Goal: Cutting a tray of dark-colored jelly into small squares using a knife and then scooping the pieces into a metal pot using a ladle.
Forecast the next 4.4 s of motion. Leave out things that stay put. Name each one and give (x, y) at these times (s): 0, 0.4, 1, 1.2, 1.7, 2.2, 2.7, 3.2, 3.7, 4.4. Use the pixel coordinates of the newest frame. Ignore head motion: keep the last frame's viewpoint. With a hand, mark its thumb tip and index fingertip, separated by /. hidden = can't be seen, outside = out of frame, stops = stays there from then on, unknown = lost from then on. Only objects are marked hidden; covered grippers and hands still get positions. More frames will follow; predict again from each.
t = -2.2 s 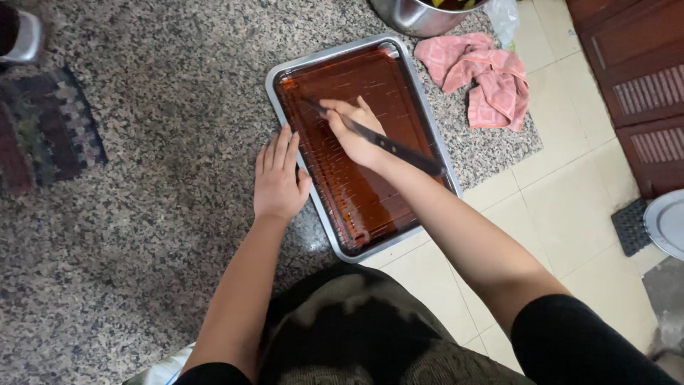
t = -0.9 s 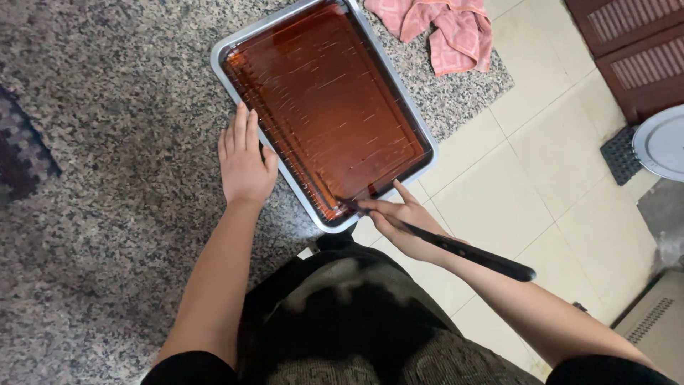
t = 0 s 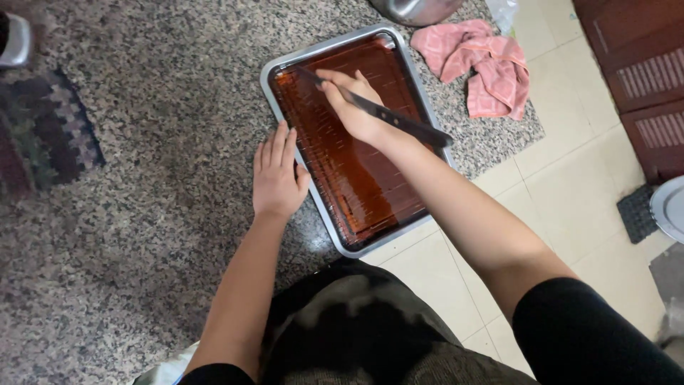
black-handled knife: (374, 109) (371, 108) (422, 200) (435, 230) (468, 265) (421, 154) (370, 100) (410, 172) (452, 254) (480, 223)
right hand: (326, 84)/(319, 70) (327, 88)/(316, 79) (372, 177)/(360, 166) (385, 207)/(372, 194) (410, 244)/(391, 234) (366, 119)/(358, 103) (327, 78)/(317, 69) (363, 149)/(353, 140) (399, 227)/(386, 214) (407, 202)/(391, 198)

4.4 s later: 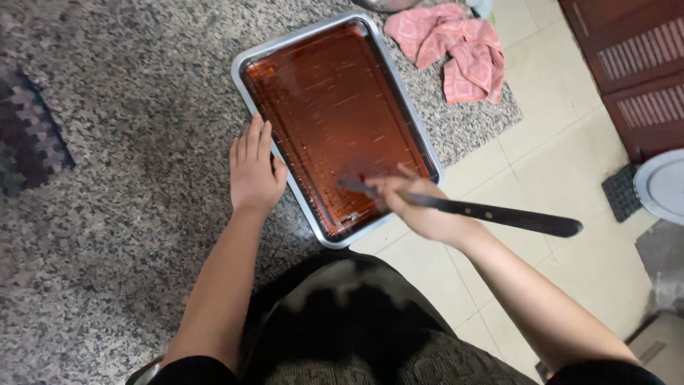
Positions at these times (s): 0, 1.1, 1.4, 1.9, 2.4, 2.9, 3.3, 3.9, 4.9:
black-handled knife: (457, 207) (375, 133) (406, 187) (446, 252) (469, 212) (357, 95) (359, 104) (412, 195) (475, 233)
right hand: (384, 190)/(369, 187) (329, 112)/(320, 104) (358, 164)/(346, 154) (392, 224)/(375, 211) (394, 192)/(383, 193) (311, 70)/(302, 54) (316, 84)/(306, 74) (367, 173)/(353, 158) (407, 204)/(393, 191)

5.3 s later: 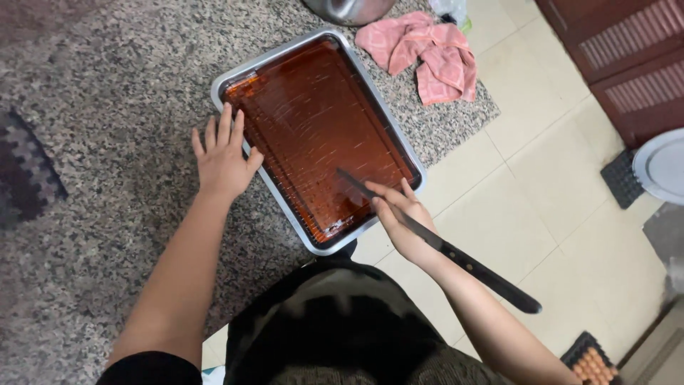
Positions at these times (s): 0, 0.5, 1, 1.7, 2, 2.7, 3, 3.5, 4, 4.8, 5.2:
black-handled knife: (436, 242) (422, 220) (311, 96) (284, 86) (285, 94) (340, 203) (363, 237) (375, 246) (362, 157) (287, 82) (322, 147)
metal tray of dark jelly: (318, 140) (278, 145) (250, 132) stops
left hand: (255, 151)/(239, 111) (231, 155)/(210, 124) (289, 249)/(277, 187) (297, 237)/(270, 180) (298, 237)/(267, 178) (300, 238)/(253, 173) (301, 238)/(250, 171) (305, 232)/(254, 166) (299, 234)/(294, 215) stops
right hand: (376, 200)/(366, 184) (372, 176)/(365, 159) (269, 70)/(261, 55) (239, 67)/(229, 54) (244, 77)/(236, 67) (293, 180)/(284, 167) (313, 215)/(303, 198) (323, 230)/(314, 218) (300, 128)/(290, 116) (242, 66)/(234, 58) (278, 129)/(268, 117)

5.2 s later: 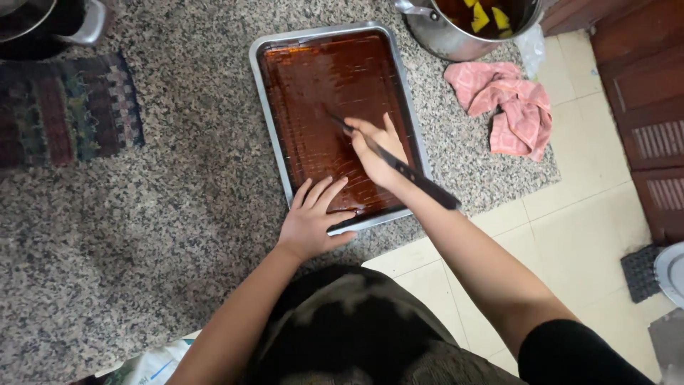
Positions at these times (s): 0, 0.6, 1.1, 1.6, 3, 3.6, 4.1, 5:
black-handled knife: (392, 161) (419, 252) (415, 253) (417, 259) (423, 262) (433, 261) (442, 258) (391, 89)
left hand: (354, 236)/(350, 216) (354, 234)/(352, 215) (352, 232)/(355, 206) (353, 233)/(345, 194) (356, 235)/(356, 213) (355, 236)/(360, 219) (355, 235)/(359, 221) (346, 236)/(352, 221)
right hand: (356, 134)/(347, 121) (380, 221)/(369, 201) (375, 219)/(366, 198) (377, 223)/(369, 201) (381, 230)/(371, 212) (381, 230)/(373, 218) (386, 228)/(373, 216) (356, 58)/(350, 43)

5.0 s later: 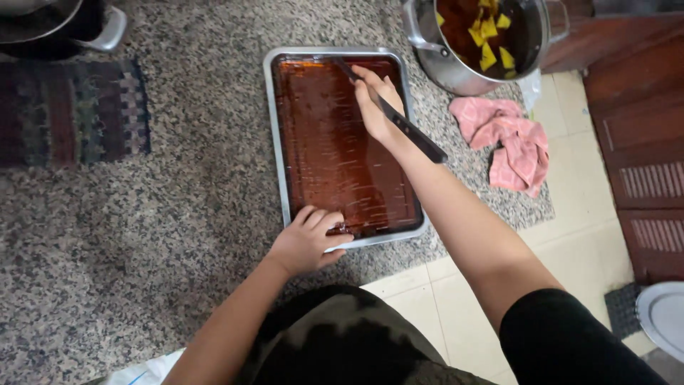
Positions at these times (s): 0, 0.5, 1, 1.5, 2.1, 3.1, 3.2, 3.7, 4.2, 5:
black-handled knife: (391, 112) (384, 118) (408, 231) (432, 290) (407, 148) (397, 199) (401, 219) (425, 299) (440, 219) (390, 129)
right hand: (359, 82)/(354, 67) (353, 94)/(346, 82) (374, 198)/(367, 183) (384, 254)/(373, 238) (373, 113)/(370, 96) (367, 167)/(363, 151) (370, 186)/(366, 171) (383, 259)/(375, 241) (391, 174)/(382, 161) (362, 105)/(355, 93)

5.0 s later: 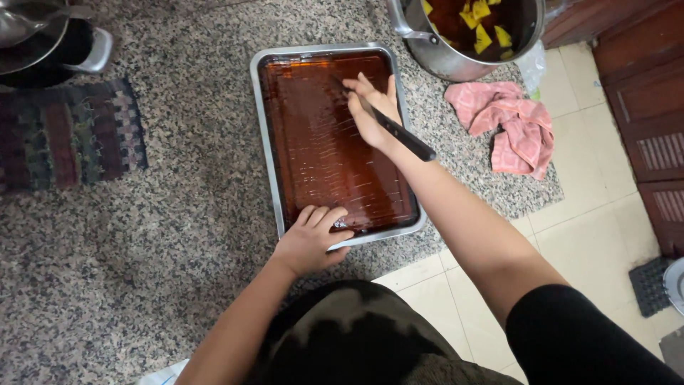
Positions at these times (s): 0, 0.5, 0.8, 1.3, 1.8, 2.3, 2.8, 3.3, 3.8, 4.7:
black-handled knife: (385, 121) (417, 245) (429, 284) (424, 260) (431, 292) (455, 273) (454, 218) (389, 104) (398, 132) (436, 286)
left hand: (345, 252)/(349, 236) (349, 248)/(352, 233) (350, 248)/(352, 232) (353, 246)/(367, 234) (354, 248)/(361, 232) (354, 247)/(358, 229) (351, 251)/(362, 222) (349, 253)/(364, 232) (347, 252)/(361, 232) (352, 249)/(366, 229)
right hand: (354, 98)/(347, 87) (381, 212)/(375, 197) (389, 246)/(380, 228) (384, 230)/(376, 214) (389, 253)/(379, 234) (403, 249)/(390, 237) (403, 178)/(394, 164) (356, 79)/(350, 67) (362, 109)/(354, 100) (394, 248)/(383, 229)

